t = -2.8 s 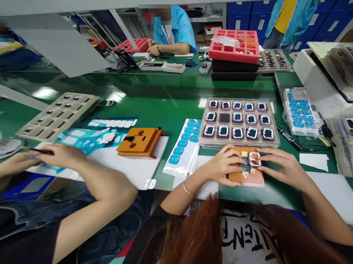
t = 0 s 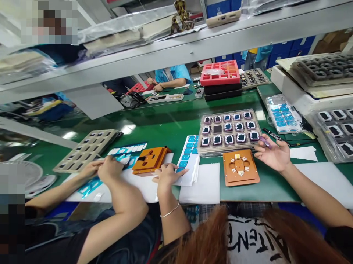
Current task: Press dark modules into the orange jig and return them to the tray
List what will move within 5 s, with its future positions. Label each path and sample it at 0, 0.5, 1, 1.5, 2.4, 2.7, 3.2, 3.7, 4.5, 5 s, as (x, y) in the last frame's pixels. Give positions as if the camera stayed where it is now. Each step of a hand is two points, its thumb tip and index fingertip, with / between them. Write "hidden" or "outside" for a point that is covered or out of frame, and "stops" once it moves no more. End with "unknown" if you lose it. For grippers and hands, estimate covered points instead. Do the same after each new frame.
dark square module: (265, 142) (258, 147) (254, 146) (252, 148) (222, 132) (214, 129) stops
dark square module: (217, 119) (217, 119) (217, 119) (217, 119) (217, 119) (217, 119) (217, 119) (221, 113) (246, 155) (245, 154)
blue adhesive film piece: hidden hidden hidden (238, 157) (242, 164) (243, 163) (242, 165) (241, 166) stops
left hand: (187, 168)/(177, 170) (186, 168)/(177, 169) (202, 160)/(202, 159) (235, 157)/(240, 156) (241, 168)/(241, 167) (241, 165)/(243, 163) (242, 176)/(241, 168) (243, 181)/(243, 169) (241, 179)/(242, 169) (241, 174)/(239, 164)
right hand: (274, 138)/(257, 137) (261, 147)/(255, 141) (254, 148)/(258, 142) (254, 150)/(260, 143) unknown

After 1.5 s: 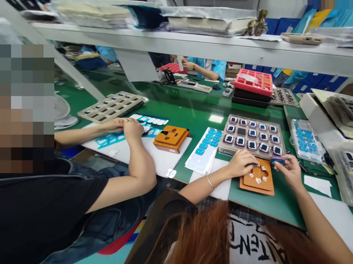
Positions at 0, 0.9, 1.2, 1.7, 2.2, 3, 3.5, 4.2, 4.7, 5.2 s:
dark square module: (277, 161) (248, 137) (241, 131) stops
dark square module: (243, 122) (243, 122) (243, 122) (243, 123) (251, 119) (267, 165) (267, 165) (258, 170) (261, 172) (266, 168)
blue adhesive film piece: (255, 164) (259, 172) (260, 172) (258, 174) (257, 174) (258, 173) (257, 172) (258, 171) (261, 172) (266, 168)
left hand: (253, 164)/(258, 165) (258, 176)/(257, 175) (258, 173)/(260, 172) (257, 183)/(256, 176) (258, 189)/(258, 178) (257, 186)/(258, 177) (260, 181)/(257, 172) (260, 181)/(256, 166) (263, 189)/(267, 164) (260, 179)/(266, 166)

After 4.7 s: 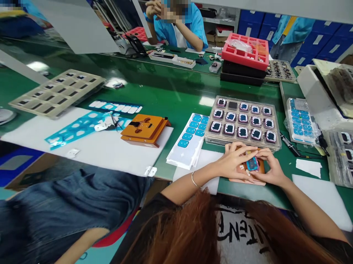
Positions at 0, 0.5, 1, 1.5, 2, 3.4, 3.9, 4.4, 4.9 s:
dark square module: (252, 164) (257, 160) (255, 160) (251, 158) (250, 160) (248, 160) (253, 134) (245, 109) (232, 105)
blue adhesive film piece: (252, 164) (258, 159) (255, 159) (251, 158) (250, 160) (248, 160) (251, 134) hidden hidden
blue adhesive film piece: hidden hidden hidden hidden hidden (179, 141) (226, 140) (230, 136) (235, 144)
left hand: (253, 182)/(259, 154) (251, 171)/(258, 158) (249, 168)/(255, 163) (242, 157)/(240, 156) (191, 145)/(185, 136) (179, 141)/(182, 137) (230, 133)/(232, 129) (233, 140)/(231, 128) (240, 146)/(239, 135)
right hand: (251, 170)/(255, 157) (257, 166)/(259, 152) (255, 166)/(259, 151) (251, 165)/(253, 154) (251, 167)/(253, 155) (251, 167)/(250, 155) (250, 139)/(252, 127) (236, 111)/(236, 106) (254, 146)/(254, 139)

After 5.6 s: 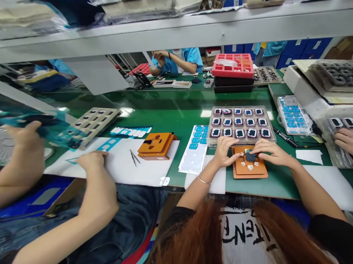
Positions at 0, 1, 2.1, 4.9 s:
dark square module: (217, 111) (217, 111) (217, 111) (255, 155)
left hand: (240, 155)/(239, 142) (246, 165)/(244, 161) (249, 173)/(249, 164) (249, 165)/(249, 165)
right hand: (257, 157)/(249, 156) (250, 168)/(245, 158) (224, 116)/(225, 116) (262, 163)/(256, 158)

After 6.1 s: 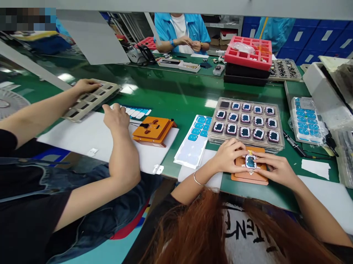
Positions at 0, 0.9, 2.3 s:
dark square module: (250, 161) (257, 158) (224, 105)
blue adhesive film piece: (250, 162) (257, 157) hidden
left hand: (253, 172)/(249, 154) (254, 172)/(257, 145) (229, 103)/(227, 99)
right hand: (257, 167)/(252, 162) (257, 165)/(261, 154) (281, 142)/(282, 135)

